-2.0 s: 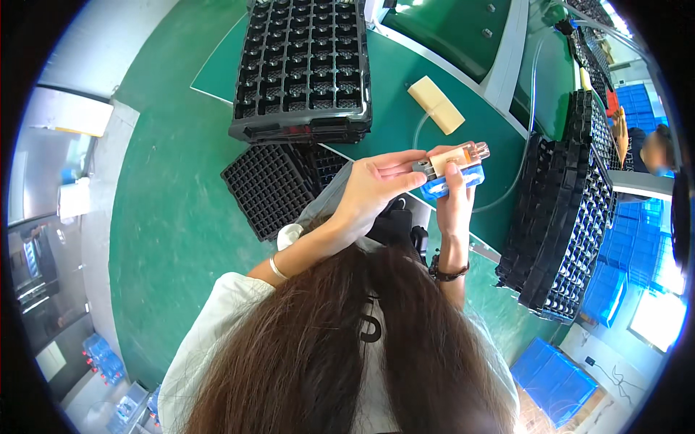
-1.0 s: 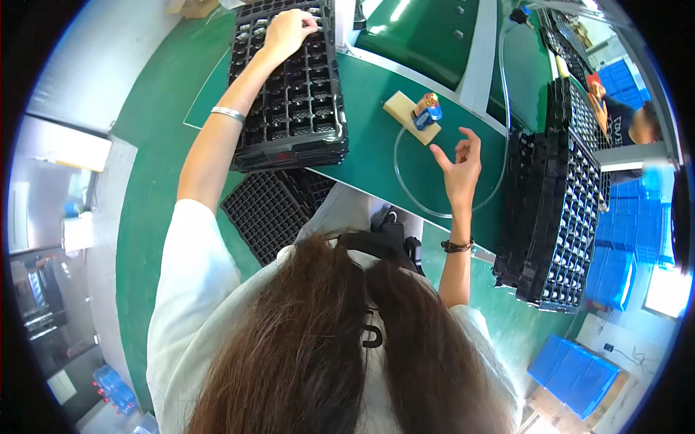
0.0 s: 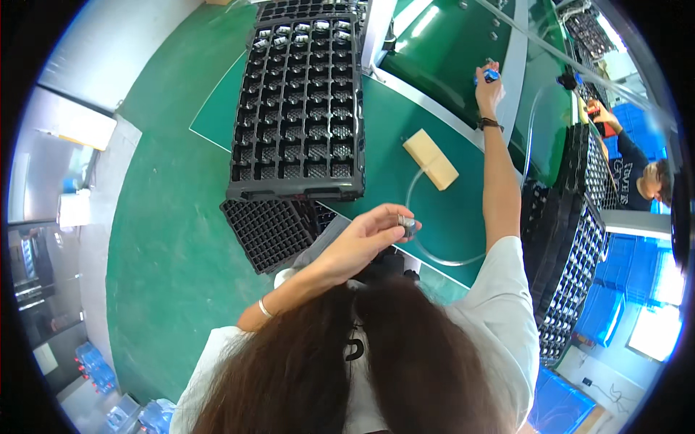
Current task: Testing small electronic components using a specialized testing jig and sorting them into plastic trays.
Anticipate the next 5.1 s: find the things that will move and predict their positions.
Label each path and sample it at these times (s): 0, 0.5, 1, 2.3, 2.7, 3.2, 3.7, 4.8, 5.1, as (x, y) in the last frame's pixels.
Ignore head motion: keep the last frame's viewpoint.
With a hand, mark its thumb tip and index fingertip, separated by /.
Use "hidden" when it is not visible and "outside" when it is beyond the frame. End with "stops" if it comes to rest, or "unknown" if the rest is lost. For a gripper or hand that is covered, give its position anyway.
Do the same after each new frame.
blue and beige handheld testing jig: (489, 75) (502, 88) (462, 223) (448, 153) (475, 111) (494, 76) (519, 148) (460, 264) (440, 252)
small grey electronic component: (408, 227) (402, 211) (425, 247) (438, 174) (462, 123) (486, 62) stops
small grey electronic component: hidden hidden hidden hidden hidden (338, 29) (263, 104) (394, 263) (400, 256)
left hand: (404, 230)/(412, 218) (409, 207)/(422, 192) (427, 225)/(431, 209) (389, 229)/(401, 225) (374, 178)/(384, 171) (346, 33)/(343, 29) (258, 57)/(278, 94) (393, 268)/(396, 247) (401, 268)/(408, 247)
right hand: (478, 68)/(488, 73) (502, 76)/(505, 77) (469, 211)/(460, 197) (437, 176)/(471, 154) (459, 104)/(462, 108) (486, 68)/(497, 72) (513, 131)/(524, 120) (469, 261)/(473, 234) (444, 239)/(438, 225)

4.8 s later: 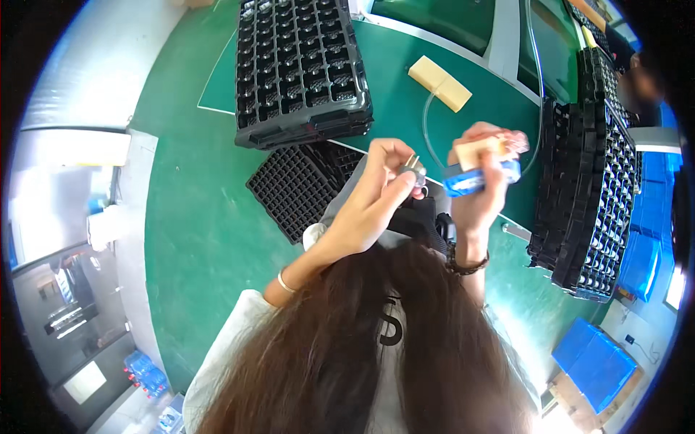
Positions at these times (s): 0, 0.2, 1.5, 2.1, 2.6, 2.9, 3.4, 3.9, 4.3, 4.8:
blue and beige handheld testing jig: (484, 163) (463, 162) (446, 170) (459, 76) (462, 78) (460, 79) (459, 78) (484, 19) (489, 10) (486, 24)
small grey electronic component: (413, 175) (425, 172) (427, 181) hidden hidden hidden hidden hidden hidden outside
small grey electronic component: hidden hidden hidden hidden hidden hidden hidden outside outside (328, 29)
left hand: (413, 180)/(413, 157) (425, 187)/(429, 164) (428, 201)/(429, 154) (404, 168)/(411, 154) (371, 160)/(383, 149) (367, 167)/(380, 157) (321, 128)/(332, 114) (291, 4)/outside outside/(284, 1) (309, 14)/(333, 20)
right hand: (494, 160)/(494, 134) (466, 149)/(457, 138) (448, 156)/(432, 155) (440, 81)/(458, 67) (444, 83)/(461, 81) (442, 85)/(463, 81) (443, 92)/(465, 73) (470, 14)/(478, 15) (479, 4)/(488, 7) (494, 13)/(486, 17)

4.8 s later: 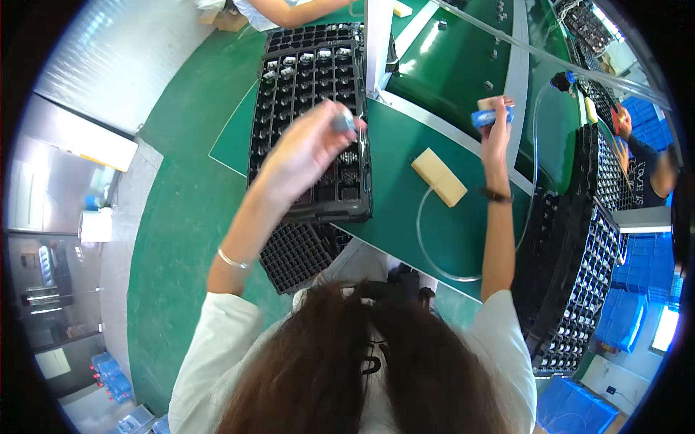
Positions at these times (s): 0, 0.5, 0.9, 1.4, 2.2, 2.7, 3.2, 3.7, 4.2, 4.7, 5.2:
blue and beige handheld testing jig: (492, 113) (466, 234) (455, 249) (464, 180) (455, 169) (489, 109) (493, 84) (483, 164) (470, 229) (455, 230) (465, 204)
small grey electronic component: (343, 123) (436, 221) (425, 233) (457, 173) (494, 82) stops
small grey electronic component: hidden hidden hidden hidden hidden (290, 67) (283, 57) (422, 183) (441, 226) (430, 234) (442, 203)
left hand: (328, 101)/(349, 111) (425, 237)/(440, 217) (422, 261)/(432, 211) (386, 217)/(384, 171) (283, 81)/(284, 66) (293, 70)/(294, 60) (277, 54)/(282, 53) (422, 188)/(420, 169) (439, 236)/(437, 222) (432, 238)/(436, 209) (427, 242)/(421, 199)
right hand: (502, 102)/(493, 104) (486, 221)/(462, 206) (465, 237)/(441, 224) (457, 171)/(463, 170) (448, 200)/(473, 177) (477, 106)/(482, 108) (482, 78)/(493, 82) (510, 148)/(491, 138) (492, 216)/(466, 204) (472, 218)/(448, 207) (469, 194)/(455, 192)

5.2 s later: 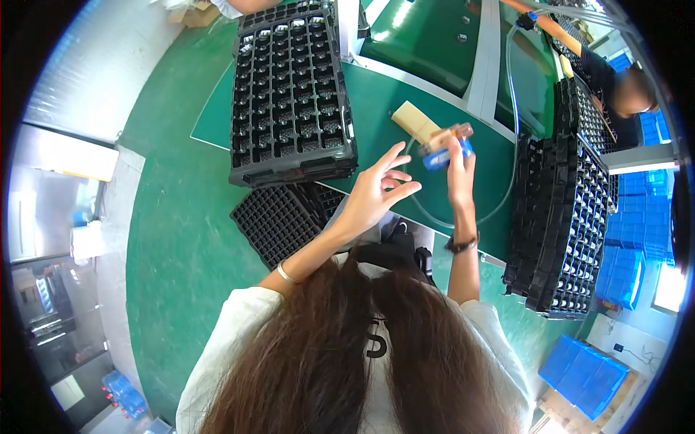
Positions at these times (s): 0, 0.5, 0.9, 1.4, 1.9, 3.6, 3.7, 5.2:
blue and beige handheld testing jig: (447, 148) (435, 120) (432, 120) (429, 122) (458, 169) (591, 363) (590, 361) (591, 338)
small grey electronic component: (425, 150) (424, 139) (424, 132) hidden hidden hidden hidden hidden
left hand: (415, 186)/(403, 146) (353, 163)/(357, 134) (271, 94)/(267, 73) (270, 90)/(267, 70) (271, 112)/(270, 89) (235, 86)/(233, 71) (241, 76)/(237, 62) (320, 120)/(348, 128)
right hand: (450, 137)/(436, 139) (424, 129)/(449, 105) (422, 148)/(449, 119) (420, 129)/(434, 124) (430, 170)/(442, 159) (590, 329)/(594, 328) (583, 339)/(588, 338) (582, 347)/(557, 370)

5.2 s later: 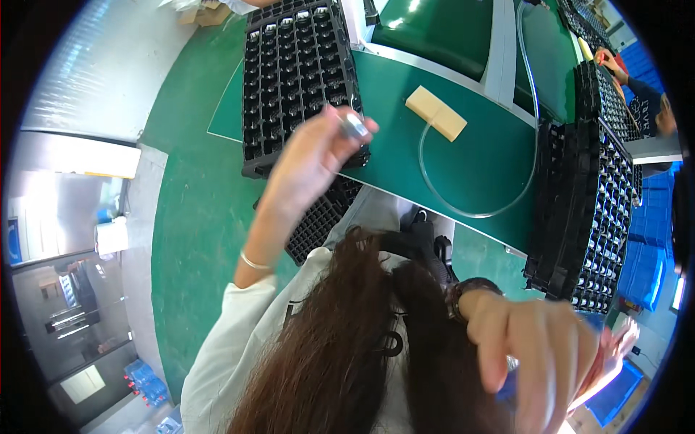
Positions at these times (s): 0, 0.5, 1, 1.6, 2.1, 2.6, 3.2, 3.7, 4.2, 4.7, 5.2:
blue and beige handheld testing jig: (603, 358) (465, 190) (456, 197) (455, 103) (448, 104) (455, 105) (456, 108) (487, 59) (481, 34) (469, 43) (462, 144)
small grey electronic component: (354, 127) (429, 199) (428, 201) (457, 104) (473, 16) stops
small grey electronic component: hidden hidden hidden hidden hidden hidden hidden hidden (321, 15) (344, 46) (430, 150)
left hand: (326, 109)/(356, 116) (426, 208)/(437, 175) (431, 214)/(421, 154) outside unknown
right hand: (592, 366)/(560, 391) (476, 177)/(457, 165) (455, 188)/(447, 171) (438, 100)/(454, 99) (442, 127)/(471, 107) (442, 111)/(459, 109) (443, 112)/(462, 115) (478, 51)/(483, 49) (473, 28)/(484, 26) (466, 33)/(464, 35) (474, 129)/(453, 109)

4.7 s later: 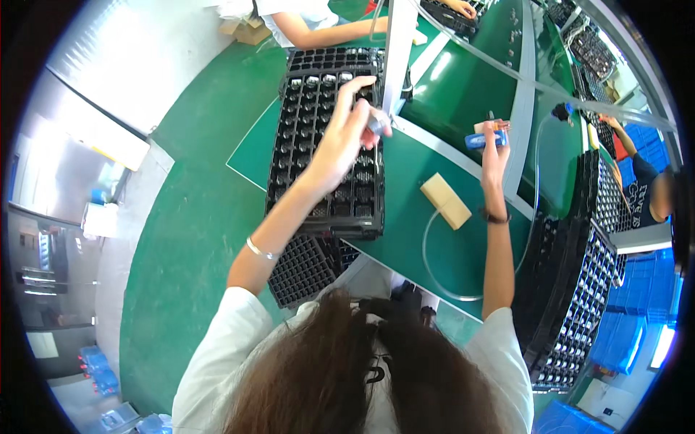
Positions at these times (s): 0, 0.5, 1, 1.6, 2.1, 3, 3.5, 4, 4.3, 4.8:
blue and beige handheld testing jig: (488, 135) (468, 250) (462, 261) (453, 268) (422, 284) (426, 282) (463, 192) (457, 192) stops
small grey electronic component: (378, 123) (436, 241) (432, 266) (427, 264) (396, 282) (406, 282) (430, 241) (450, 204) (450, 204) hidden
small grey electronic component: hidden hidden hidden hidden hidden hidden hidden (336, 74) (339, 62) (381, 200)
left hand: (364, 102)/(375, 86) (431, 241)/(433, 188) (431, 268)/(455, 222) (426, 265)/(437, 222) (399, 288)/(426, 254) (414, 296)/(422, 248) (372, 258)/(359, 259) (343, 81)/(342, 72) (338, 59)/(338, 56) (365, 185)/(391, 187)
right hand: (488, 125)/(485, 125) (481, 240)/(466, 215) (471, 243)/(454, 230) (460, 253)/(445, 242) (424, 269)/(416, 255) (440, 266)/(424, 257) (443, 191)/(464, 179) (466, 238)/(496, 222) (458, 226)/(482, 210) (445, 198)/(460, 194)

